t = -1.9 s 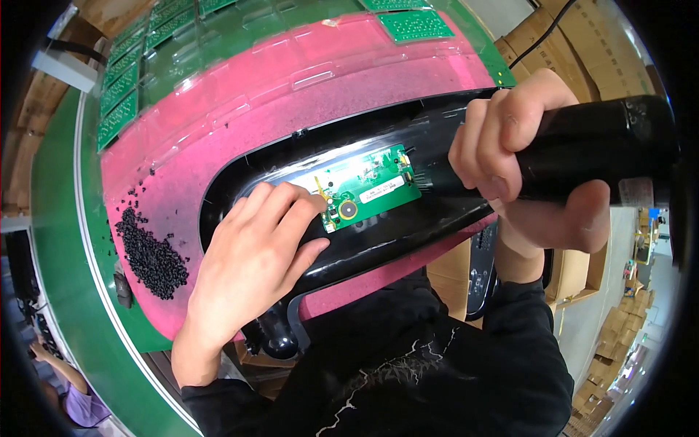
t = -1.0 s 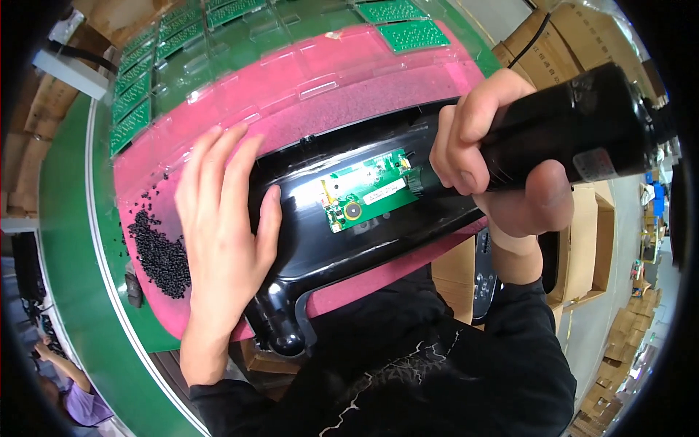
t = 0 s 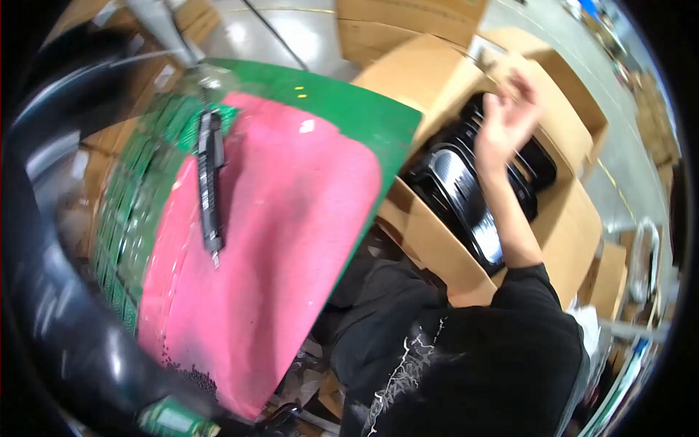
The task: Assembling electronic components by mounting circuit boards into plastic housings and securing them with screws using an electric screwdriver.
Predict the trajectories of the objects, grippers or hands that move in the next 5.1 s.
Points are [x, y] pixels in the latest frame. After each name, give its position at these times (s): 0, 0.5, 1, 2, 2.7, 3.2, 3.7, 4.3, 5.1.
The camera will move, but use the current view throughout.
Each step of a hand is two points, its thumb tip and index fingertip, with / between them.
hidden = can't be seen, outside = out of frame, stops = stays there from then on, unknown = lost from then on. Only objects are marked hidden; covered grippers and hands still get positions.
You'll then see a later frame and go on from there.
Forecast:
black plastic housing with circuit board: [82, 322] outside outside outside stops
black plastic housing: [463, 202] [469, 198] [461, 179] [484, 97] [265, 297] [256, 301] stops
green circuit board: [218, 120] [218, 120] [218, 120] [218, 120] [219, 130] [178, 140] [199, 331] [268, 341] [247, 310]
left hand: outside outside outside [177, 336]/[175, 325] [213, 328]/[202, 319] [204, 330]/[183, 320] [236, 373]/[187, 327] [268, 371]/[233, 337] [262, 350]/[225, 320]
right hand: [482, 97]/[513, 77] [446, 226]/[457, 219] [441, 205]/[449, 195] [488, 147]/[489, 138] [206, 127]/[196, 124] [171, 127]/[165, 130] [155, 316]/[146, 322] [286, 306]/[275, 291] [293, 284]/[247, 263]

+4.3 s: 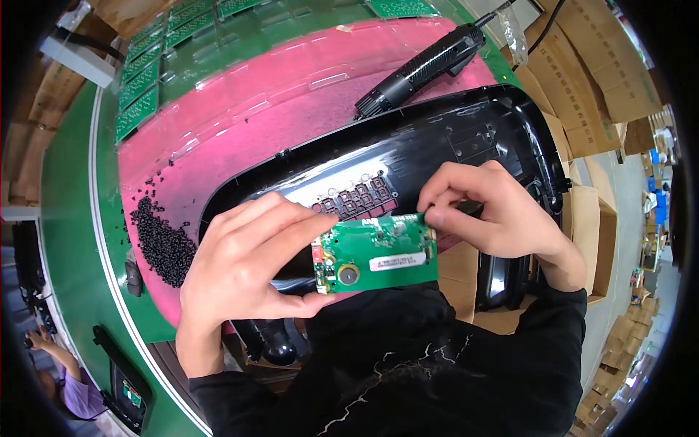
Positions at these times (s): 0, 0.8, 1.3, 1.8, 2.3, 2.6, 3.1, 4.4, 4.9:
black electric screwdriver: [421, 72] [421, 72] [421, 72] [421, 72] [410, 43] [398, 33] [325, 145] [279, 275] [477, 117]
black plastic housing: [382, 184] [382, 184] [374, 205] [347, 222] stops
green circuit board: [376, 253] [358, 203] [356, 199] [342, 202] stops
left hand: [320, 285]/[331, 220] [313, 253]/[307, 190] [319, 251]/[312, 187] [201, 190]/[190, 175] [177, 219]/[174, 207] [190, 189]/[188, 179] [270, 199]/[277, 181] [297, 216]/[294, 199] [282, 199]/[285, 195]
right hand: [433, 232]/[428, 209] [415, 212]/[402, 158] [417, 209]/[405, 156] [481, 88]/[481, 41] [440, 2]/outside outside [605, 24]/outside [617, 377]/[635, 151] [626, 165]/[488, 57]

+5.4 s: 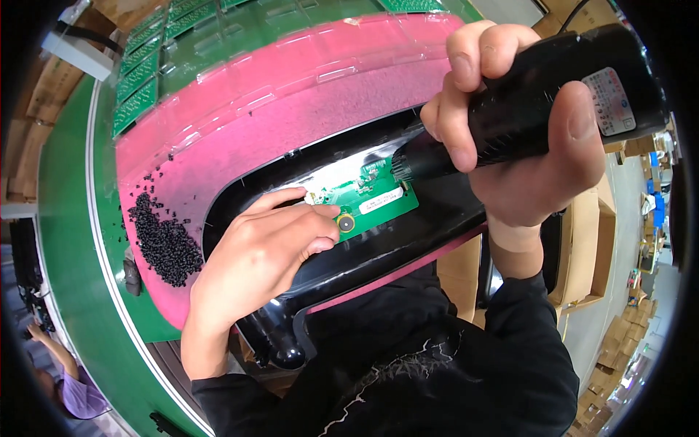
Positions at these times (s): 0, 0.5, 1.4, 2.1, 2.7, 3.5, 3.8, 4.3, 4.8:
black electric screwdriver: [524, 109] [518, 125] [480, 233] [453, 154] [429, 94] [424, 277] [445, 259] [459, 220] [438, 257]
left hand: [326, 241]/[324, 234] [329, 242]/[323, 234] [322, 231]/[314, 213] [284, 191]/[284, 178] [297, 209]/[298, 178] [323, 232]/[320, 201] [314, 225]/[312, 203] [296, 194]/[291, 193] [309, 201]/[291, 193]
right hand: [609, 119]/[487, 57] [572, 125]/[469, 70] [635, 285]/[601, 148] [582, 186]/[382, 98] [289, 210]/[273, 119] [635, 368]/[590, 255] [601, 380]/[535, 235] [507, 359]/[376, 192] [373, 435]/[330, 202]

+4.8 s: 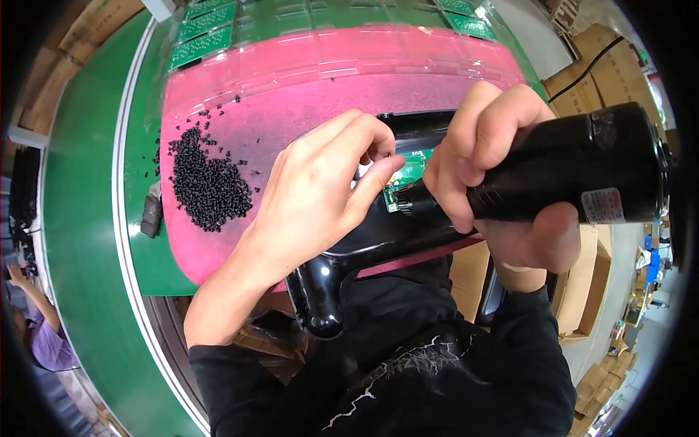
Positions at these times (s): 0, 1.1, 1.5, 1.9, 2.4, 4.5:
black electric screwdriver: [541, 173] [546, 215] [585, 176] [580, 175] [577, 160] [489, 73]
black plastic housing: [410, 219] [410, 219] [410, 219] [410, 219] [425, 195] [76, 271]
green circuit board: [408, 177] [408, 177] [408, 177] [408, 177] [423, 178] hidden
left hand: [393, 158]/[379, 147] [394, 211]/[401, 188] [377, 219]/[392, 179] [374, 222]/[391, 182] [356, 154]/[367, 130] [76, 263]/[70, 262]
right hand: [574, 227]/[471, 130] [635, 303]/[633, 200] [646, 202]/[586, 134] [619, 178]/[550, 124] [625, 179]/[559, 123] [456, 271]/[457, 269]

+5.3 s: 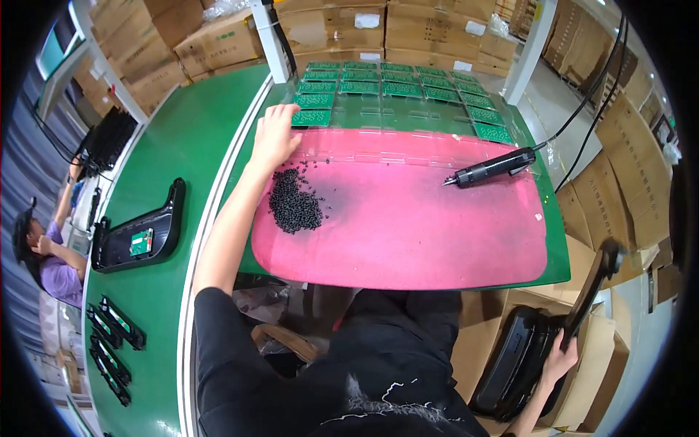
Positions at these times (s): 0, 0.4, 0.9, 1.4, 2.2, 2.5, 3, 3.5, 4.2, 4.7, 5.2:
black plastic housing: [579, 311] [496, 262] [456, 238] [456, 240] [463, 229] stops
green circuit board: [311, 118] [312, 117] [311, 116] [396, 107] [477, 222] [476, 222] [470, 241] [453, 238] [447, 227] stops
left hand: [296, 133]/[295, 109] [299, 123]/[298, 119] [291, 118]/[290, 114] [359, 110]/[359, 102] [458, 196]/[463, 189] [454, 208]/[455, 181] [428, 257]/[448, 212] [419, 263]/[427, 221] [413, 258]/[422, 214] stops
right hand: [562, 331]/[562, 342] [513, 306]/[526, 307] [465, 278]/[487, 275] [464, 278]/[491, 277] [499, 223]/[503, 207] [513, 221]/[502, 209] [505, 242]/[498, 224] [471, 269]/[477, 223] [468, 252]/[472, 211] stops

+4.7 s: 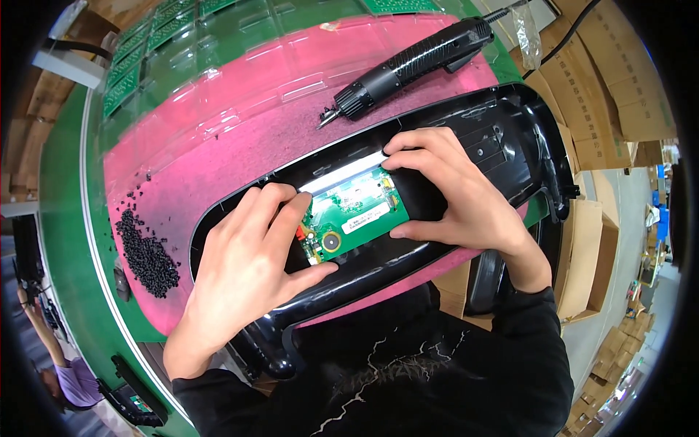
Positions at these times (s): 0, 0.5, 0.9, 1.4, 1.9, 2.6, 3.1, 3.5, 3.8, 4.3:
black electric screwdriver: [413, 67] [413, 67] [413, 67] [413, 67] [421, 63] [427, 32] [474, 214] [441, 376] [389, 422] outside
left hand: [317, 269]/[304, 199] [315, 271]/[302, 202] [319, 270]/[309, 199] [322, 263]/[307, 197] [333, 261]/[307, 178] [289, 208]/[256, 173] [294, 228]/[287, 218] [283, 221]/[275, 213] [299, 240]/[289, 230] [306, 243]/[300, 226]
right hand: [404, 224]/[393, 164] [405, 225]/[391, 164] [407, 225]/[392, 164] [415, 227]/[394, 160] [473, 37]/[468, 6] outside unknown

